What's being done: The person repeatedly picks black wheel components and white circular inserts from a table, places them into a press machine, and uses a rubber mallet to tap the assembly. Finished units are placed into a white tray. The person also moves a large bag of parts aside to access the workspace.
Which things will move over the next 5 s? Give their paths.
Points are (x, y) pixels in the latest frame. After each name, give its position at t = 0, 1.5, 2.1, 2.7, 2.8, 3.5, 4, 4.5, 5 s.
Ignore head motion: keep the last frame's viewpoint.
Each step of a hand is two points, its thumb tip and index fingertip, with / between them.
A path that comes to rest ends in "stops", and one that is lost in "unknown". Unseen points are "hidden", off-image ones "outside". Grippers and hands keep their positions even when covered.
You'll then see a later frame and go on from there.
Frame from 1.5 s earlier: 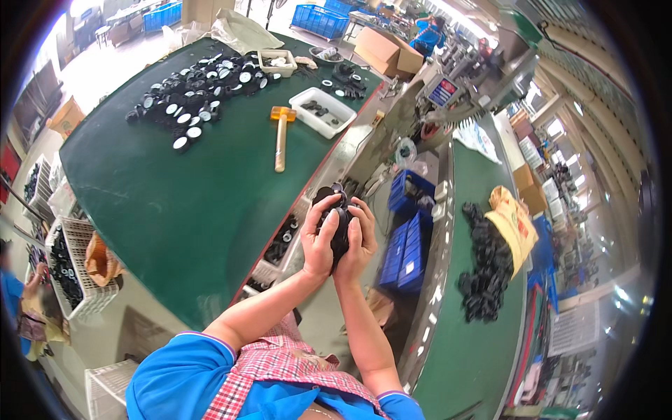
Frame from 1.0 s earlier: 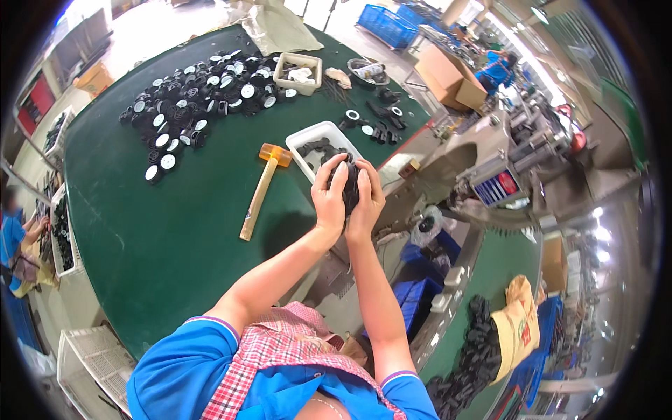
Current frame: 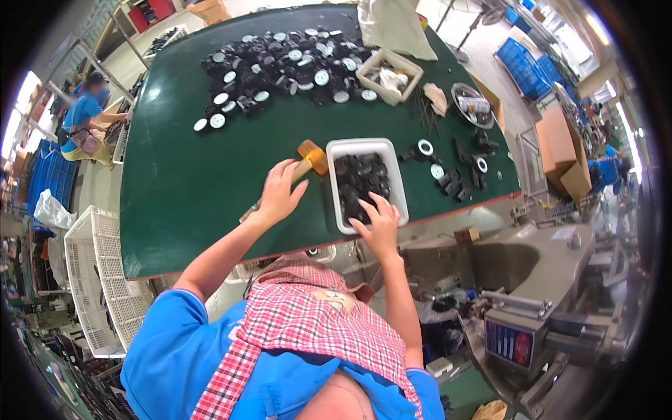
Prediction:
orange-headed mallet with wooden handle: (294, 173) (222, 47) (238, 68) (241, 74) (238, 75) (222, 50) (253, 38) (283, 29) (267, 52)
white plastic tray: (366, 184) (357, 155) stops
pile of black and white wheel parts: (281, 71) (271, 88) (261, 106) (262, 102) (261, 102) (283, 115) (301, 134) (281, 94) (273, 85)
left hand: (304, 184)/(297, 162) (213, 60)/(215, 48) (222, 83)/(230, 68) (230, 90)/(231, 74) (229, 90)/(231, 74) (216, 69)/(213, 57) (238, 35)/(233, 26) (266, 43)/(275, 30) (245, 70)/(255, 53)
right hand: (352, 221)/(363, 202) (308, 24)/(314, 22) (281, 57)/(282, 54) (279, 65)/(278, 62) (278, 63)/(277, 60) (317, 32)/(319, 27) (336, 21)/(344, 19) (304, 30)/(305, 25) (285, 54)/(283, 52)

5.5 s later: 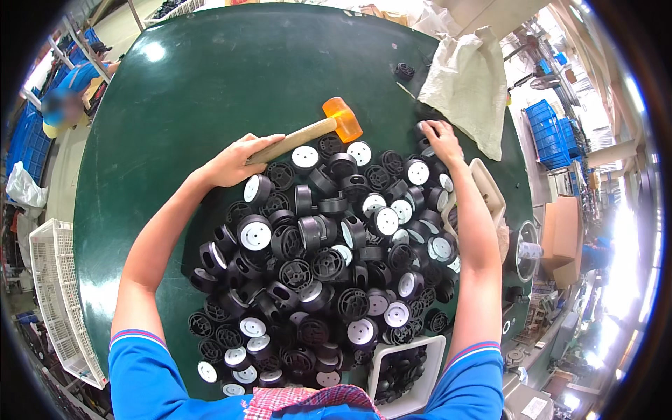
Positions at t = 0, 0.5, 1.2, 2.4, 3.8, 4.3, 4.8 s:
orange-headed mallet with wooden handle: (306, 134) (341, 97) (374, 130) (169, 277) outside stops
pile of black and white wheel parts: (320, 262) (326, 263) (330, 277) (329, 296) stops
left hand: (261, 170)/(283, 134) (307, 119)/(322, 92) (344, 149)/(352, 131) (179, 299)/(161, 274) outside outside outside
right hand: (422, 125)/(428, 121) (415, 233)/(422, 200) (407, 419)/(418, 399) outside outside outside outside

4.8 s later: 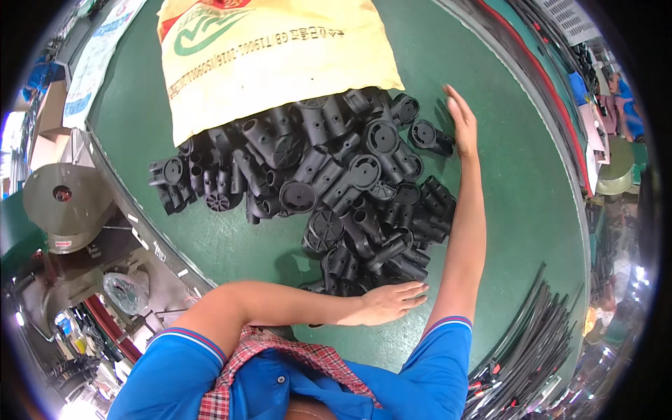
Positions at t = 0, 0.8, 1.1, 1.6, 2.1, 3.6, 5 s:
pile of black plastic housings: (331, 189) (299, 195) (287, 209) (287, 227) (236, 249) stops
black plastic wheel housing: hidden hidden hidden hidden hidden (140, 409) (120, 349)
round black insert with white face: hidden hidden hidden hidden hidden (154, 411) (112, 337)
left hand: (398, 313)/(409, 305) (282, 304)/(304, 306) (261, 304)/(289, 305) (245, 304)/(256, 297) (269, 333)/(263, 309) (156, 406)/(153, 409) (112, 340)/(111, 327)
right hand: (450, 100)/(447, 87) (356, 191)/(375, 168) (316, 217)/(331, 195) (395, 209)/(404, 197) (329, 300)/(330, 290) (135, 401)/(134, 385) (114, 331)/(116, 321)

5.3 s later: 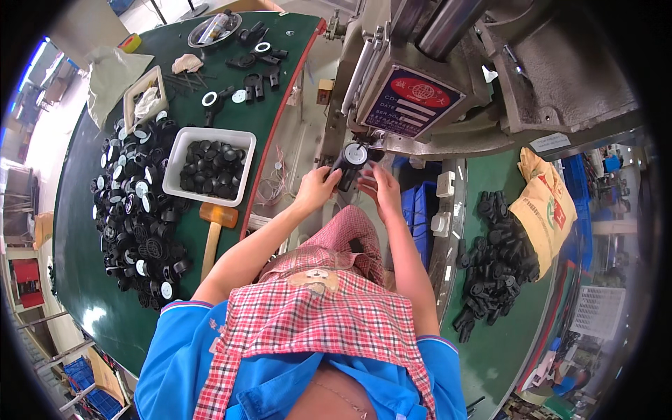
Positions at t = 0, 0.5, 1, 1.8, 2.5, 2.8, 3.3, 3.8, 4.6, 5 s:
orange-headed mallet with wooden handle: (212, 241) (212, 241) (212, 241) (212, 241) (212, 241) (212, 241) (212, 241) (212, 241) (189, 238) (184, 263)
black plastic wheel housing: (349, 168) (350, 169) (239, 238) (230, 244) (222, 248) (222, 248) (230, 240) (229, 243) (222, 245) (222, 250)
round black insert with white face: (356, 153) (357, 155) (244, 224) (231, 229) (222, 233) (222, 233) (221, 238) stops
small black round cap: hidden hidden hidden hidden (211, 178) (219, 237) stops
left hand: (340, 171)/(334, 183) (343, 171)/(337, 181) (234, 242)/(236, 239) (222, 194)/(215, 191) (220, 188)/(216, 181) (215, 238)/(215, 237) (217, 240)/(218, 246) (219, 240)/(223, 249) (201, 242)/(190, 234) (203, 269)/(198, 268)
right hand: (375, 167)/(369, 162) (371, 164)/(374, 161) (375, 151)/(376, 145) (363, 144)/(359, 146) (363, 155)/(362, 154) (338, 193)/(341, 186) (232, 248)/(218, 225) stops

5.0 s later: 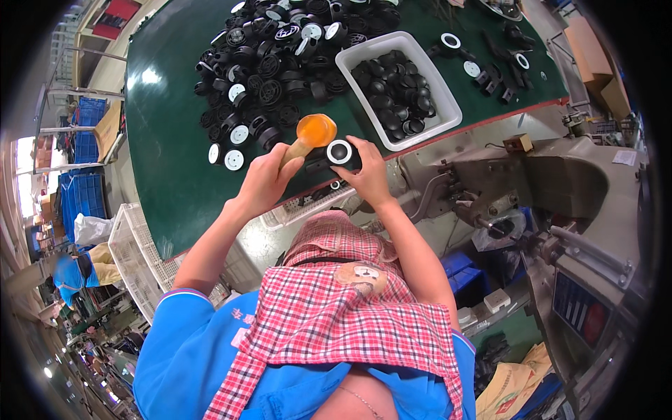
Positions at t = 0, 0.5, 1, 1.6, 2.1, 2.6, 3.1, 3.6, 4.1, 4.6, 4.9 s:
orange-headed mallet with wooden handle: (298, 149) (314, 172) (308, 127) (302, 119) (304, 138) stops
black plastic wheel housing: (330, 161) (344, 164) (343, 199) hidden hidden hidden hidden hidden hidden hidden hidden
round black insert with white face: (339, 152) (343, 148) (355, 193) hidden hidden hidden hidden hidden hidden hidden hidden
small black round cap: (339, 152) (348, 173) (356, 193) hidden hidden hidden hidden hidden hidden hidden hidden
black plastic wheel housing: hidden hidden hidden (444, 335) (433, 320) (406, 239) (397, 217) (420, 241) (441, 254) (481, 234) (480, 227)
round black insert with white face: hidden hidden hidden hidden hidden hidden (257, 123) (427, 225) (442, 242) (497, 228) (495, 221)
left hand: (298, 161)/(293, 152) (314, 181)/(298, 180) (315, 138)/(301, 132) (299, 117)/(293, 100) (390, 233)/(405, 216) (391, 240)/(395, 222) (267, 129)/(258, 115) (414, 242)/(434, 228) (446, 247)/(441, 233) (498, 224)/(488, 213) (487, 215)/(472, 214)
right hand: (336, 167)/(349, 139) (336, 166)/(347, 139) (347, 206)/(360, 182) (443, 298)/(454, 301) (426, 324)/(444, 319) (433, 230)/(424, 212) (443, 196)/(403, 185) (465, 226)/(430, 205) (479, 246)/(464, 216) (505, 240)/(501, 227) (503, 231)/(495, 221)

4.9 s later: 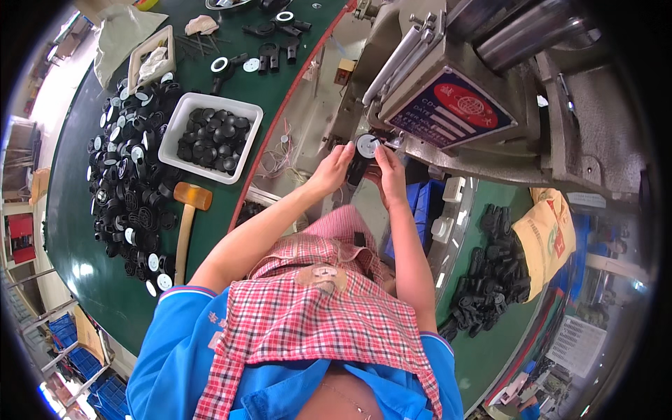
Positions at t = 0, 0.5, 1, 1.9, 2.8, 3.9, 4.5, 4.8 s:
orange-headed mallet with wooden handle: (186, 228) (186, 228) (186, 228) (186, 228) (186, 228) (179, 226) (205, 246) (191, 217)
black plastic wheel housing: (360, 163) (359, 164) (334, 174) hidden (218, 231) (212, 230) (221, 221) (233, 240)
round black insert with white face: (368, 146) (370, 150) (349, 162) hidden (216, 216) (211, 220) (215, 218) (231, 232)
small black round cap: hidden hidden hidden hidden (213, 216) (214, 219) (228, 227) (234, 230)
left hand: (353, 150)/(348, 161) (349, 168)/(338, 180) (311, 186)/(308, 187) (231, 172)/(224, 167) (218, 224)/(215, 219) (182, 241)/(176, 237) (208, 258)/(204, 263) (198, 226)/(188, 224)
right hand: (379, 147)/(369, 146) (387, 156)/(380, 160) (386, 148)/(389, 141) (375, 148)/(372, 145) (263, 219)/(254, 200) (221, 230)/(213, 206) (221, 229)/(212, 205) (244, 241)/(237, 217)

